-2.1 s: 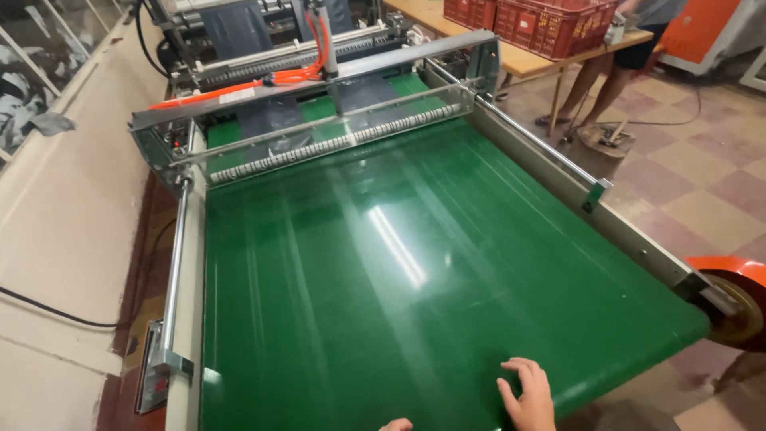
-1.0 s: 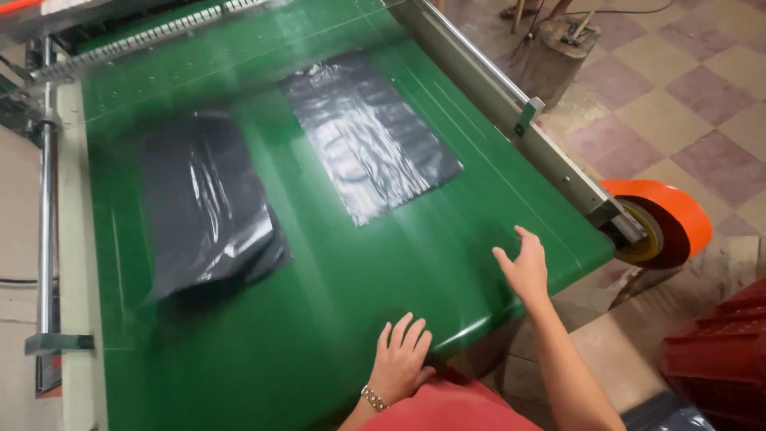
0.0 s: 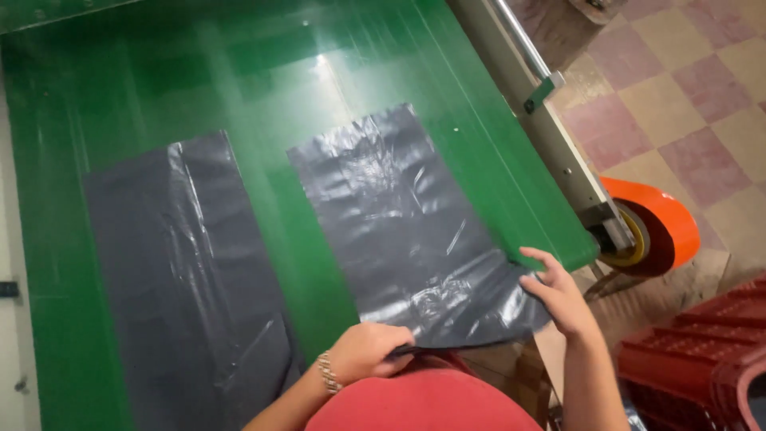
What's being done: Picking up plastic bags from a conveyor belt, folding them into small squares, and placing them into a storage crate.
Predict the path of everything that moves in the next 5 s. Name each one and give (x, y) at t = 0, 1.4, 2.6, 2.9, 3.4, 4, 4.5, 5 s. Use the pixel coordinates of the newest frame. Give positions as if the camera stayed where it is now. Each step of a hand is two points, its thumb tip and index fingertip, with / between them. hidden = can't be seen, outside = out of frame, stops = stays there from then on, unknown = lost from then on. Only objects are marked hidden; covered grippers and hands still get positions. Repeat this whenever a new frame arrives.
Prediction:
dark gray plastic bag: (407, 233) (372, 197) (394, 225) (385, 227) (413, 233) (423, 224) (416, 220) (416, 220)
left hand: (408, 352)/(404, 348) (362, 199)/(360, 193) (396, 241)/(375, 211) (367, 280)/(345, 248) (397, 246)/(394, 258) (386, 222)/(371, 221) (251, 344)/(217, 321) (226, 356)/(227, 330)
right hand: (523, 277)/(521, 256) (397, 138)/(402, 124) (371, 237)/(374, 198) (410, 218)/(421, 180) (410, 284)/(401, 279) (456, 246)/(454, 240) (325, 388)/(276, 358) (271, 413)/(256, 381)

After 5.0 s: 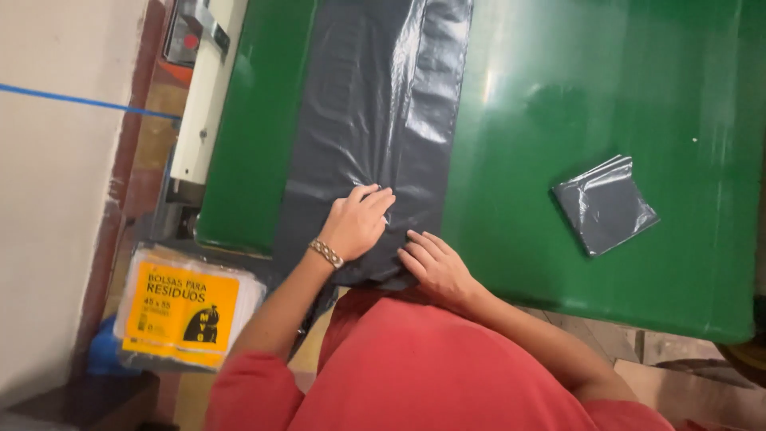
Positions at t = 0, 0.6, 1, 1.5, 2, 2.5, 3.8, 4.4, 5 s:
dark gray plastic bag: (377, 138) (381, 132) (384, 124) (376, 125) (374, 136) (385, 75) (388, 69) (374, 105) (396, 104)
left hand: (383, 216)/(394, 196) (288, 45)/(314, 74) (322, 60)/(311, 59) (305, 241)/(285, 205) (294, 252)/(300, 242) (326, 36)/(320, 30) (392, 70)/(398, 51) (316, 50)/(305, 38) (374, 40)/(373, 44)
right hand: (400, 286)/(398, 252) (445, 42)/(449, 40) (454, 18)/(469, 13) (432, 241)/(443, 215) (387, 282)/(396, 239) (444, 131)/(447, 103) (446, 8)/outside (434, 121)/(435, 113) (452, 66)/(459, 57)

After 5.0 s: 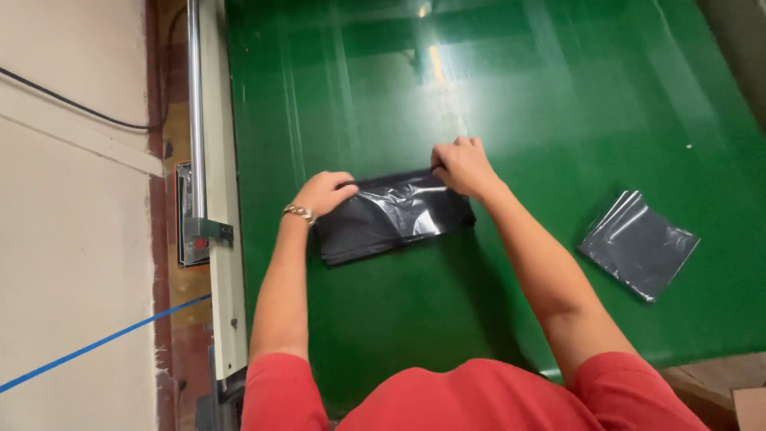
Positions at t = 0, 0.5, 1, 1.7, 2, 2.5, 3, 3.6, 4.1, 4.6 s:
dark gray plastic bag: (638, 245) (638, 245) (638, 245) (638, 245) (638, 245) (635, 251) (633, 257) outside hidden hidden
dark gray plastic bag: (395, 215) (391, 205) (394, 209) (424, 234) (453, 241) (658, 243) (635, 245) outside outside outside
left hand: (358, 186)/(357, 186) (354, 264)/(351, 241) (354, 265)/(348, 266) (399, 227)/(383, 227) (437, 231)/(428, 226) (626, 220)/(608, 217) (620, 228)/(596, 214) outside (732, 401)/(727, 396) (692, 396)/(686, 390)
right hand: (435, 175)/(438, 166) (383, 248)/(369, 216) (382, 268)/(370, 237) (439, 244)/(436, 244) (471, 247)/(472, 243) (682, 255)/(737, 246) (661, 259)/(704, 242) outside outside outside

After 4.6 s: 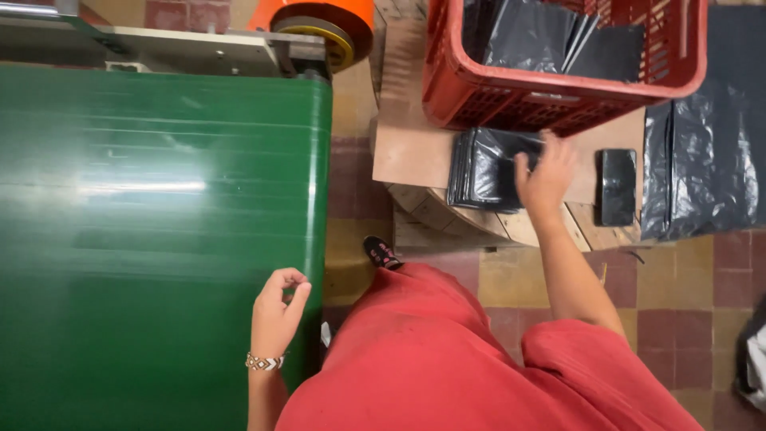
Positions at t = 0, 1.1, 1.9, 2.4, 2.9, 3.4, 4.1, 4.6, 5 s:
dark gray plastic bag: hidden outside outside (136, 257) (124, 250) (144, 268) (86, 264) (93, 244) (77, 255)
left hand: (306, 284)/(305, 281) (255, 429)/(254, 430) (185, 324)/(160, 337) (276, 240)/(268, 249) (288, 243)/(283, 225) (262, 221)/(213, 210) (76, 327)/(130, 297) (97, 302)/(108, 314) (105, 243)/(58, 250)
right hand: (519, 157)/(540, 135) (302, 240)/(305, 237) (253, 219)/(245, 204) (268, 182)/(246, 158) (277, 169)/(267, 160) (284, 203)/(292, 172) (88, 187)/(76, 171) (47, 183)/(34, 142) (62, 188)/(56, 160)

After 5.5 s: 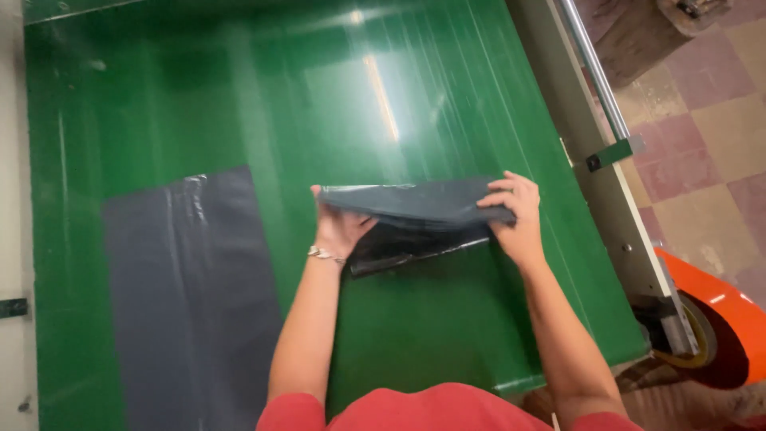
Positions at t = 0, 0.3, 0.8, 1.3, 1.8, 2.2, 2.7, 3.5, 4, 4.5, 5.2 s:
dark gray plastic bag: (413, 215) (418, 221) (421, 221) (431, 252) (447, 256) stops
dark gray plastic bag: (191, 305) (191, 305) (191, 305) (191, 305) (191, 305) (191, 305) (202, 334) (230, 231) (227, 236) (222, 230) (213, 242)
left hand: (321, 187)/(367, 187) (338, 213)/(331, 207) (410, 242)/(389, 203) (415, 303)/(412, 290) (416, 247)/(402, 246) (378, 367)/(347, 329) outside (108, 211)/(99, 207) (124, 218)/(102, 211) (192, 262)/(188, 244) (129, 267)/(133, 260)
right hand: (489, 213)/(481, 202) (510, 224)/(489, 217) (431, 218)/(442, 181) (412, 313)/(404, 293) (468, 275)/(462, 266) (416, 353)/(412, 333) outside (223, 200)/(233, 196) (231, 187)/(248, 169) (232, 182)/(242, 166) (258, 280)/(238, 284)

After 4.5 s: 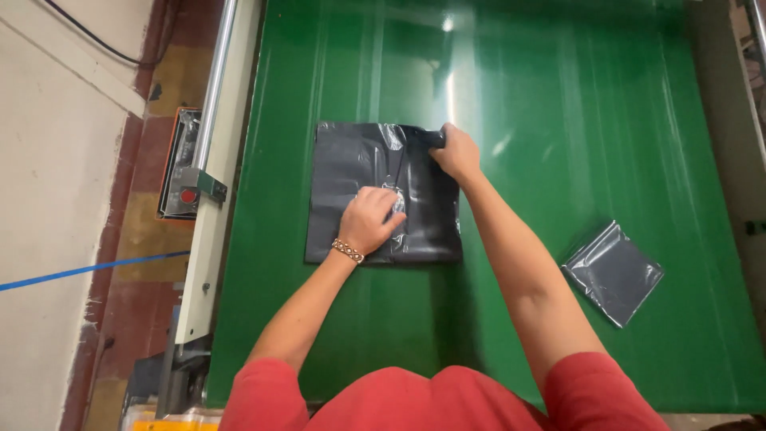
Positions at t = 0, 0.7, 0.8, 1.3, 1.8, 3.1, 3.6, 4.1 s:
dark gray plastic bag: (384, 194) (383, 202) (381, 200) (384, 204) (381, 231) (402, 232) (402, 249) (433, 256)
left hand: (403, 214)/(398, 196) (310, 202)/(308, 196) (313, 204)/(309, 197) (312, 202)/(306, 197) (296, 203)/(294, 197) (374, 297)/(369, 297) (379, 243)/(371, 251) (444, 266)/(433, 258)
right hand: (430, 154)/(444, 142) (466, 248)/(452, 246) (469, 215)/(457, 212) (423, 151)/(429, 144) (436, 254)/(441, 257) (389, 295)/(385, 264) (432, 276)/(425, 271) (476, 284)/(488, 269)

